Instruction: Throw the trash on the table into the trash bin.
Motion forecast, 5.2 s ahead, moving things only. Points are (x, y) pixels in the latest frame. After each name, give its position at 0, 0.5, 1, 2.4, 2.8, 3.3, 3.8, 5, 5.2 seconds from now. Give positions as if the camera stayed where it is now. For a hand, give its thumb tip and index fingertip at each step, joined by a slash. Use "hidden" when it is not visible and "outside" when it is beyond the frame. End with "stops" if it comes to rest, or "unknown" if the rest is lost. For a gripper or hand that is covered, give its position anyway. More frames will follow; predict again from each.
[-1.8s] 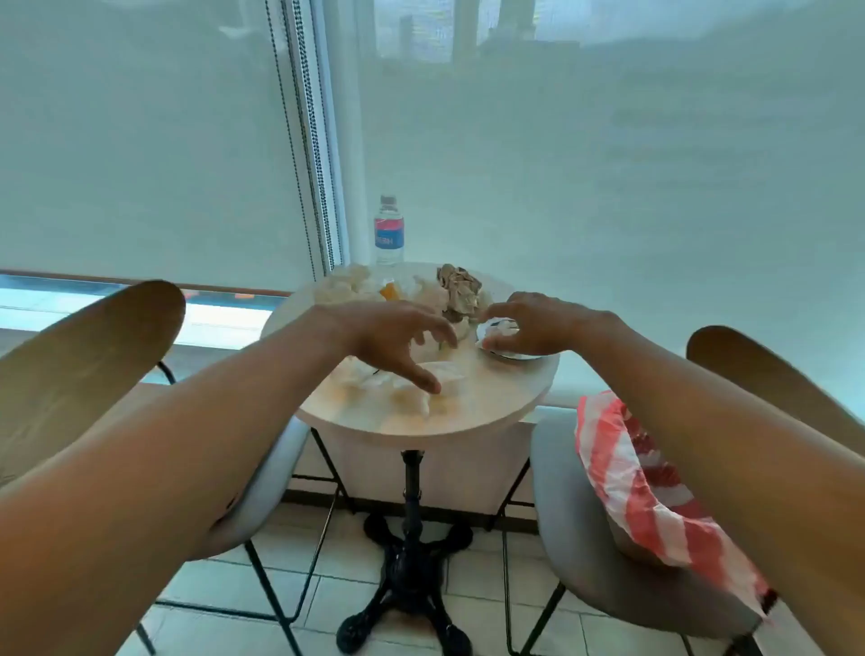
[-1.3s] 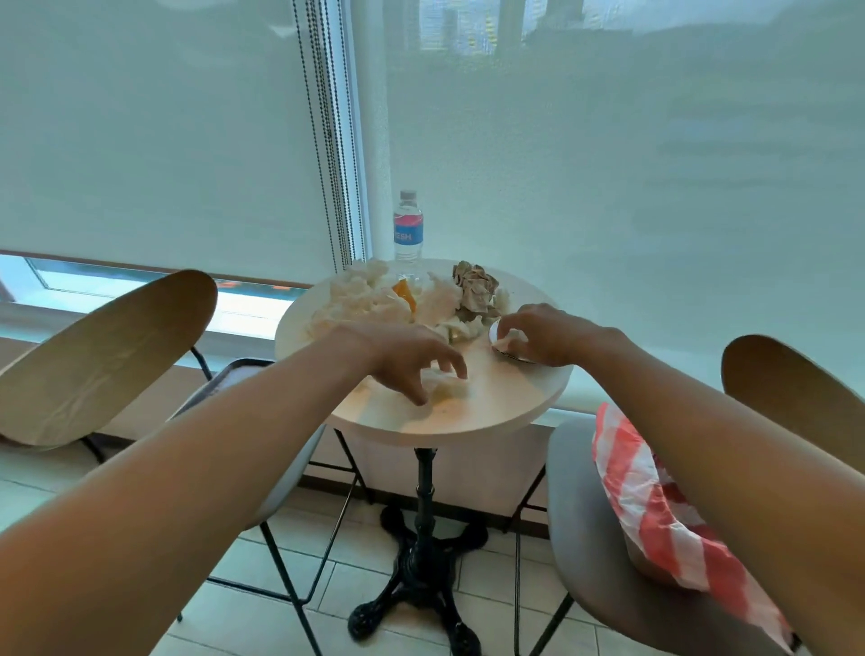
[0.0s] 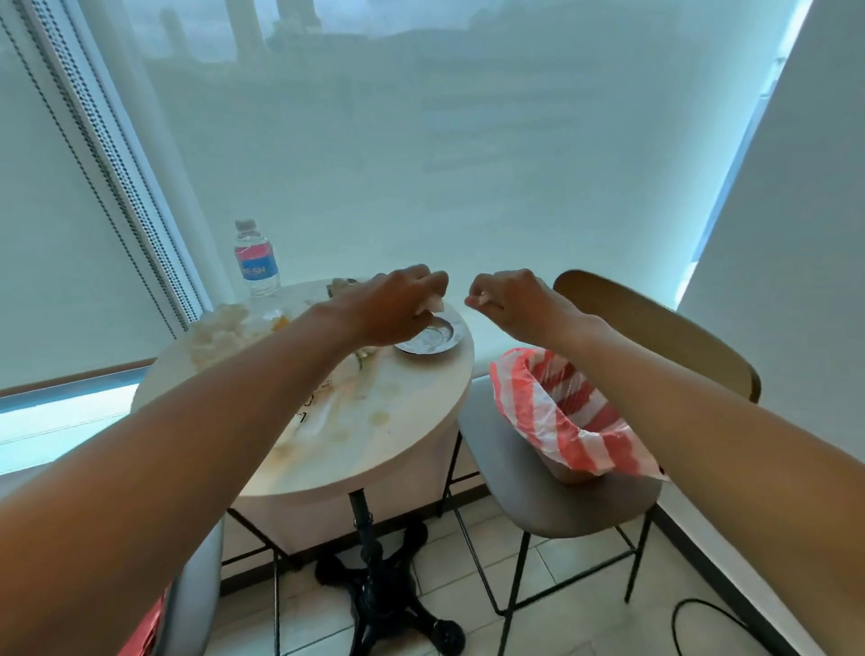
small crumpled white tissue: (481, 298) (604, 320) (611, 382) (583, 419) stops
small crumpled white tissue: (431, 306) (532, 344) (595, 368) (589, 402) stops
crumpled white tissue wad: (278, 425) (278, 425) (278, 425) (278, 425) (278, 425) hidden hidden (252, 385) (248, 393)
left hand: (429, 307)/(434, 299) (570, 314)/(554, 325) (592, 375)/(585, 365) (487, 295)/(479, 281) (373, 320)/(365, 300) (314, 414)/(301, 394) (295, 446)/(311, 416) (262, 392)/(249, 385) (262, 406)/(247, 386)
right hand: (470, 300)/(477, 300) (604, 331)/(608, 342) (616, 387)/(605, 374) (527, 302)/(519, 288) (433, 317)/(425, 297) (334, 385)/(319, 355) (329, 384)/(310, 358) (326, 378)/(308, 346) (338, 382)/(319, 354)

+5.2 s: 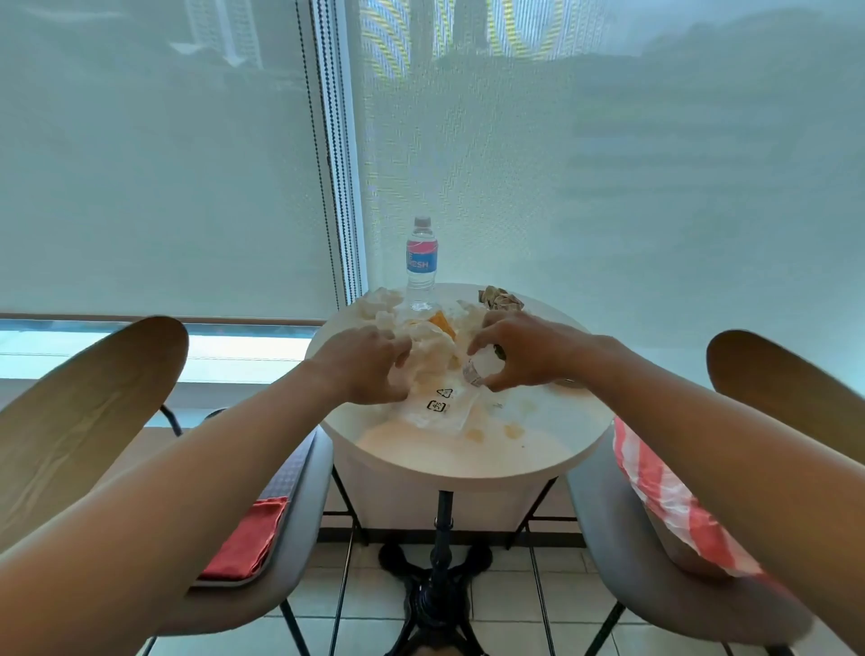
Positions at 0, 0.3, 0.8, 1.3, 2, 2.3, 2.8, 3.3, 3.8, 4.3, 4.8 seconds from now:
small white bottle with green foil lid: (484, 364) (476, 365) (464, 350) (499, 348) (733, 393) (783, 449) (765, 485) (720, 505) (720, 505) (720, 505) hidden
crumpled white tissue wad: (399, 372) (403, 369) (408, 319) (446, 294) (674, 374) (695, 415) (719, 464) (704, 480) (704, 480) hidden hidden
left hand: (409, 387)/(400, 365) (406, 382)/(410, 359) (407, 318)/(394, 330) (451, 307)/(432, 306) (684, 361)/(681, 358) (726, 429)/(722, 419) (710, 466)/(733, 452) (727, 430)/(730, 423) (693, 362)/(686, 354) (570, 350)/(564, 340) (436, 351)/(436, 336)
right hand: (482, 384)/(467, 353) (472, 392)/(456, 355) (446, 362)/(462, 349) (480, 358)/(504, 344) (718, 390)/(722, 372) (778, 459)/(788, 446) (767, 498)/(770, 485) (760, 470)/(756, 455) (731, 385)/(720, 371) (630, 356)/(619, 340) (507, 359)/(505, 346)

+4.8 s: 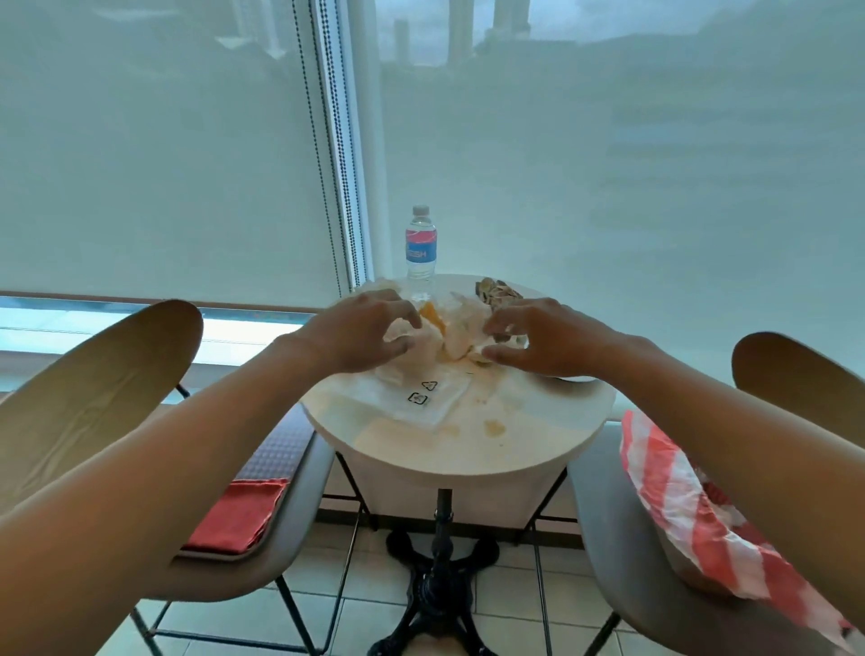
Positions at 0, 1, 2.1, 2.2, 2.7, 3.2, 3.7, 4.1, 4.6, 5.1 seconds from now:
orange scrap with torn tissue: (432, 317) (432, 317) (427, 359) (420, 359) (433, 345) (443, 374) (442, 363) (438, 372) (422, 334) (386, 374)
large crumpled white napkin: (412, 341) (372, 342) (375, 349) (374, 348) (380, 329) (418, 343) (403, 348) (394, 354) (385, 330) (380, 345)
left hand: (415, 342)/(418, 327) (364, 363)/(369, 315) (372, 351)/(376, 329) (375, 352)/(378, 331) (377, 335)/(383, 317) (413, 360)/(425, 328) (396, 383)/(406, 362) (396, 364)/(406, 350) (365, 334)/(380, 303) (365, 352)/(382, 325)
right hand: (483, 354)/(487, 340) (408, 357)/(397, 351) (424, 337)/(437, 353) (414, 340)/(435, 353) (425, 295)/(444, 300) (425, 356)/(431, 337) (444, 377)/(434, 365) (425, 389)/(414, 358) (423, 342)/(409, 334) (369, 387)/(374, 383)

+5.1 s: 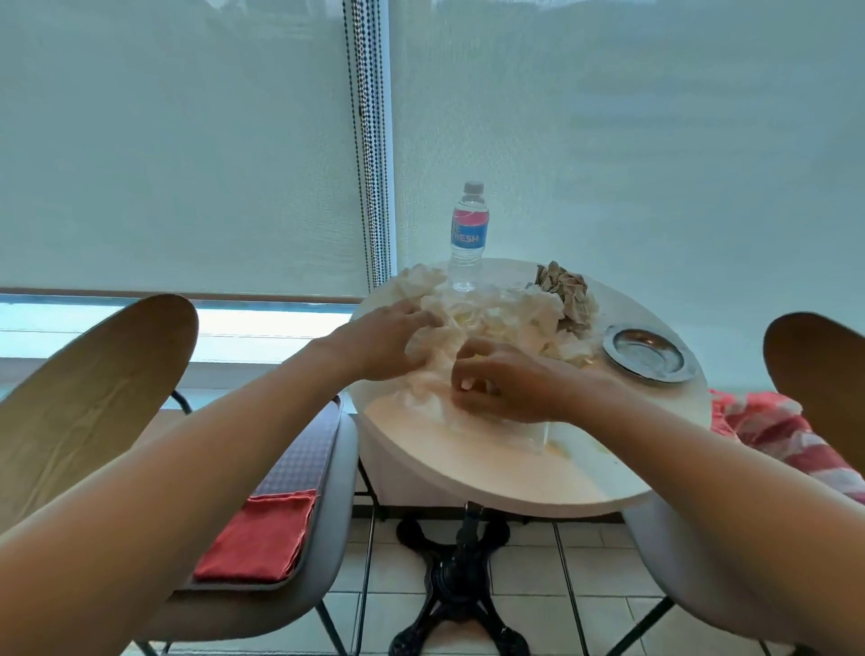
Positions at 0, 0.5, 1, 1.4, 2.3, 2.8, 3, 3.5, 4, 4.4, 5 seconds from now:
orange scrap with torn tissue: (473, 384) (497, 348) (500, 345) (483, 380) (518, 298) (665, 270) (785, 277) outside outside (807, 475) (788, 505)
large crumpled white napkin: (432, 344) (434, 328) (427, 327) (440, 330) (446, 273) (544, 259) (622, 270) (808, 385) (815, 415) (777, 445) (745, 461)
left hand: (430, 356)/(443, 323) (421, 317)/(416, 310) (438, 309)/(427, 307) (446, 342)/(455, 310) (436, 264)/(439, 268) (549, 255)/(545, 265) (644, 269)/(640, 279) outside (847, 400)/(842, 407) (788, 431)/(807, 437) (793, 408)/(796, 405)
right hand: (452, 400)/(455, 394) (480, 357)/(492, 351) (493, 343)/(487, 351) (456, 398)/(475, 378) (502, 289)/(509, 309) (648, 278)/(666, 274) (768, 285)/(782, 286) outside outside (807, 457)/(813, 459) (812, 442)/(808, 428)

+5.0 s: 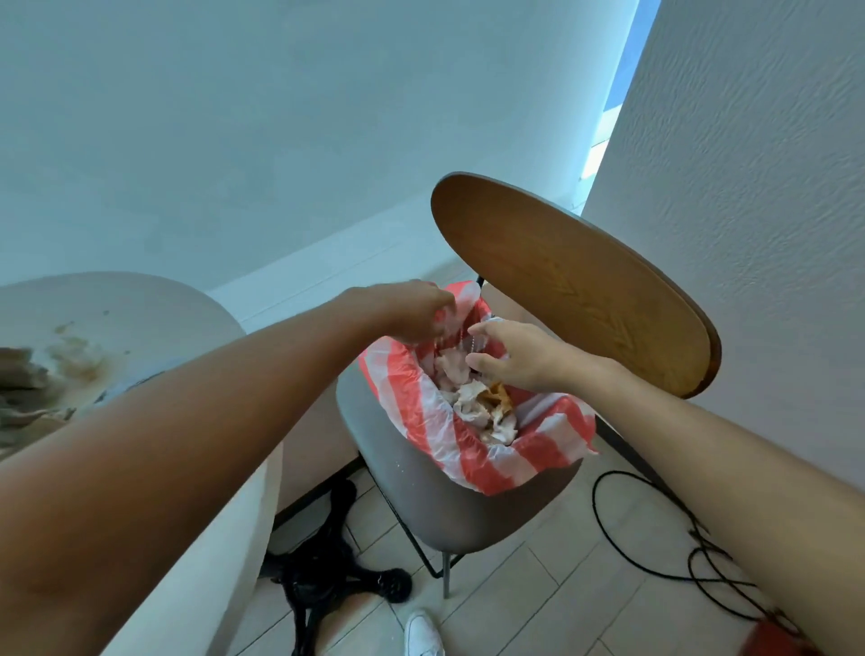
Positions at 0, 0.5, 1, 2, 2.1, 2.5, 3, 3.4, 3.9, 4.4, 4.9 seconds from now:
left hand: (442, 326)/(451, 313) (396, 349)/(391, 309) (222, 545)/(202, 449) outside outside outside outside outside outside outside outside
right hand: (467, 359)/(469, 331) (451, 369)/(445, 299) (293, 545)/(278, 395) outside outside outside outside outside outside outside outside

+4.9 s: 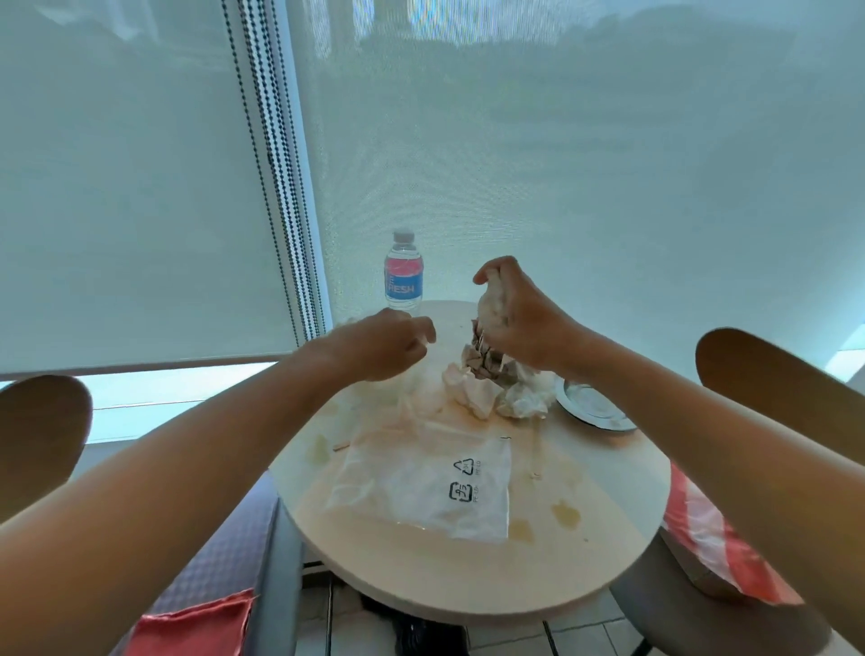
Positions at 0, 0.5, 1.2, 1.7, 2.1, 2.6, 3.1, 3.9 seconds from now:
bunch of white and pinkish napkins: (492, 304) (460, 364) (456, 370) (464, 341) (468, 336) (516, 348) (689, 381) outside
stained crumpled tissue: (396, 387) (356, 399) (366, 391) (342, 386) (348, 384) (404, 378) (536, 391) (733, 409)
left hand: (419, 342)/(430, 340) (415, 339)/(396, 347) (391, 383)/(393, 367) (411, 351)/(385, 353) (364, 343)/(397, 343) (453, 329)/(452, 324) (627, 325)/(601, 330) (794, 393)/(777, 399)
right hand: (491, 323)/(479, 285) (464, 372)/(456, 355) (453, 381)/(447, 363) (453, 339)/(445, 352) (472, 353)/(456, 341) (519, 349)/(501, 338) (690, 338)/(667, 361) outside/(854, 438)

